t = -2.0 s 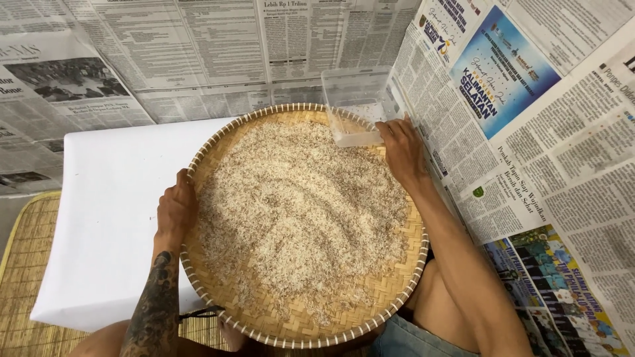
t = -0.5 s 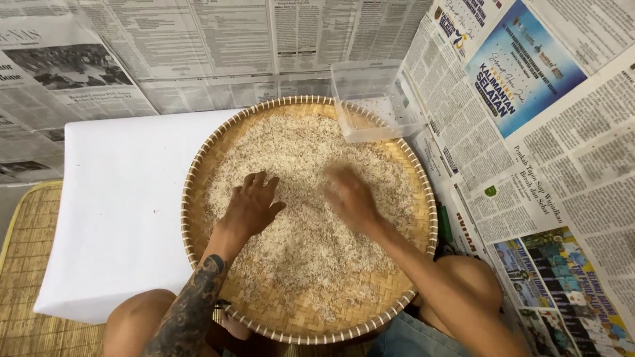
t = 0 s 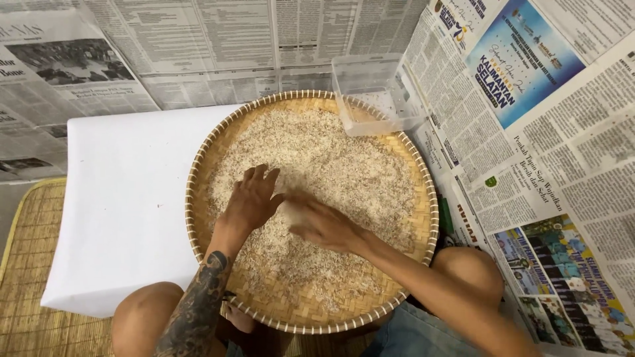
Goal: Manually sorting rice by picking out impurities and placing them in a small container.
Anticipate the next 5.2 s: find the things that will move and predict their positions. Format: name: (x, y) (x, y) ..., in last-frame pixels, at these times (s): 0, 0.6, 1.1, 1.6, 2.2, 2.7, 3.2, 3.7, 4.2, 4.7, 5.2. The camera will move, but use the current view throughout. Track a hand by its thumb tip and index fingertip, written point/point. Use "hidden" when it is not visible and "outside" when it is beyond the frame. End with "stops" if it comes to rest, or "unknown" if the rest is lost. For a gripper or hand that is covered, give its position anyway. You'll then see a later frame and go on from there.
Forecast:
left hand: (282, 198)/(276, 172) (277, 197)/(278, 191) (288, 196)/(278, 193) (298, 183)/(297, 183) (317, 182)/(322, 170) (324, 181)/(331, 171) (322, 185)/(323, 160) (308, 195)/(302, 166) (340, 219)/(337, 193) (265, 208)/(272, 194) (285, 213)/(280, 194)
right hand: (284, 227)/(282, 203) (365, 186)/(363, 179) (355, 179)/(353, 176) (343, 176)/(339, 175) (337, 178)/(331, 182) (336, 181)/(331, 182) (339, 180)/(334, 181) (372, 118)/(370, 115) (379, 157)/(375, 152) (302, 230)/(295, 195) (371, 183)/(366, 180)

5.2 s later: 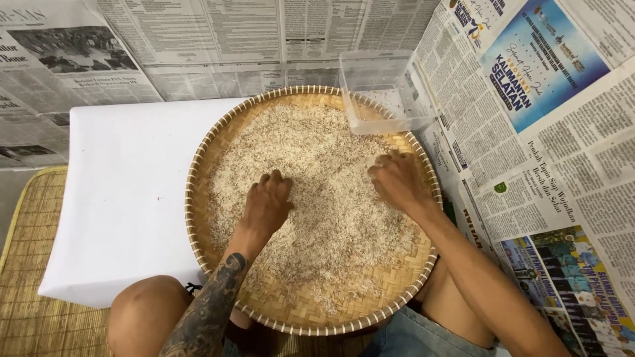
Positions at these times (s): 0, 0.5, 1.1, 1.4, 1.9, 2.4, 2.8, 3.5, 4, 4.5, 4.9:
left hand: (290, 207)/(286, 188) (287, 194)/(284, 186) (268, 183)/(273, 182) (272, 179)/(275, 180) (278, 186)/(280, 181) (283, 207)/(288, 205) (270, 187)/(271, 191) (282, 181)/(282, 182) (274, 173)/(275, 173) (260, 175)/(257, 177) (280, 188)/(281, 190)
right hand: (378, 180)/(373, 176) (341, 194)/(334, 189) (366, 197)/(365, 191) (335, 181)/(332, 177) (328, 173)/(326, 172) (327, 193)/(324, 189) (288, 228)/(276, 218) (301, 202)/(291, 200) (281, 217)/(275, 213) (289, 208)/(280, 212) (348, 188)/(344, 183)

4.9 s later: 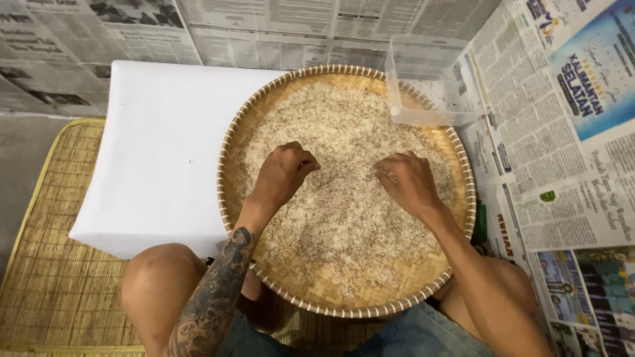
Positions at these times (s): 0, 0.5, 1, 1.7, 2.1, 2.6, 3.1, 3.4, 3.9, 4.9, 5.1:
left hand: (314, 167)/(315, 169) (315, 165)/(320, 157) (325, 158)/(333, 149) (352, 161)/(357, 147) (349, 170)/(358, 152) (351, 164)/(363, 157) (348, 148)/(343, 128) (363, 121)/(365, 101) (376, 95)/(380, 98) (384, 119)/(392, 101) (385, 121)/(392, 103)
right hand: (380, 176)/(377, 171) (354, 164)/(351, 162) (363, 153)/(358, 153) (361, 160)/(354, 159) (357, 169)/(355, 174) (370, 149)/(354, 158) (480, 21)/(478, 24) (464, 85)/(464, 69) (493, 86)/(489, 73) (462, 101)/(458, 89) (469, 104)/(465, 92)

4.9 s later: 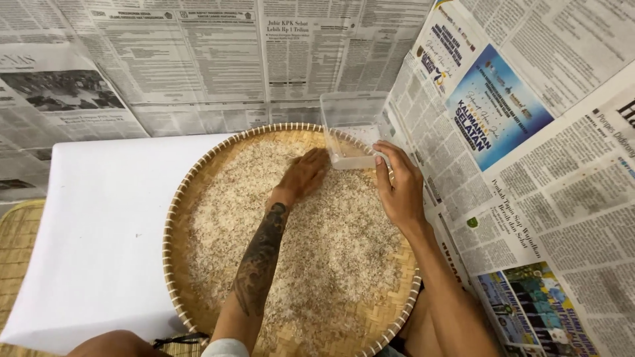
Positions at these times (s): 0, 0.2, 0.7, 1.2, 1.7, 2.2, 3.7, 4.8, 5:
left hand: (325, 173)/(331, 156) (329, 174)/(333, 156) (327, 198)/(333, 200) (265, 180)/(272, 169) (250, 187)/(241, 174) (240, 183)/(241, 173) (284, 232)/(287, 227) (328, 268)/(341, 245) (317, 260)/(328, 242)
right hand: (378, 158)/(373, 147) (385, 159)/(380, 149) (370, 195)/(363, 193) (339, 194)/(349, 162) (308, 194)/(313, 167) (331, 189)/(321, 185) (308, 224)/(302, 222) (356, 201)/(355, 200) (352, 220)/(346, 216)

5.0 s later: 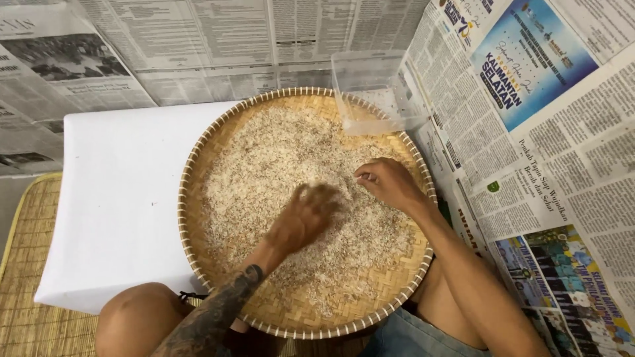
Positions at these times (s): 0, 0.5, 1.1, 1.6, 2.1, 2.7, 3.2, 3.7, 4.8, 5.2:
left hand: (328, 222)/(338, 204) (286, 192)/(290, 190) (337, 197)/(339, 197) (319, 175)/(320, 173) (332, 192)/(336, 187) (296, 176)/(299, 164) (305, 188)/(281, 159) (352, 243)/(359, 213) (297, 223)/(302, 212) (316, 216)/(318, 210)
right hand: (362, 183)/(356, 179) (357, 182)/(355, 182) (361, 190)/(359, 190) (352, 171)/(347, 176) (338, 170)/(329, 191) (351, 144)/(333, 169) (422, 73)/(420, 64) (397, 135)/(396, 123) (320, 217)/(322, 203) (356, 187)/(353, 177)

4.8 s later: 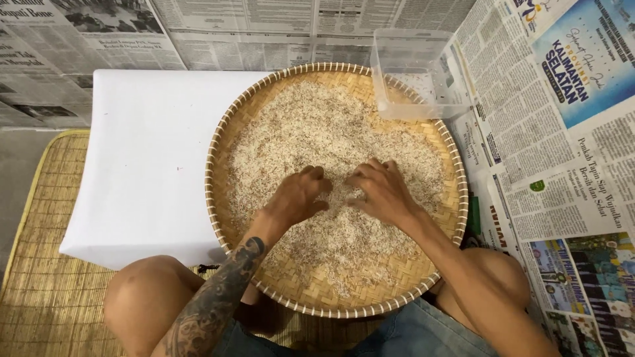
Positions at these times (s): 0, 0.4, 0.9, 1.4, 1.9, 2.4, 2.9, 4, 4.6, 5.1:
left hand: (323, 202)/(328, 192) (343, 198)/(346, 191) (370, 199)/(368, 198) (351, 161)/(354, 160) (335, 140)/(340, 129) (353, 172)/(355, 168) (354, 173)/(353, 174) (364, 173)/(362, 173) (353, 161)/(348, 165) (343, 142)/(335, 146)
right hand: (346, 199)/(350, 185) (387, 172)/(385, 162) (384, 174)/(382, 166) (389, 139)/(357, 154) (417, 141)/(346, 146) (419, 142)/(350, 143) (425, 143)/(362, 129) (424, 141)/(357, 130) (367, 151)/(348, 155) (391, 125)/(369, 133)

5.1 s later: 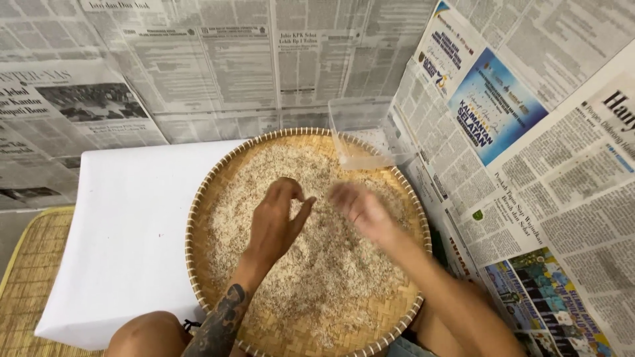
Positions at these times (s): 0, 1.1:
left hand: (309, 198)/(302, 202) (297, 232)/(293, 226)
right hand: (349, 179)/(332, 187) (340, 226)/(329, 218)

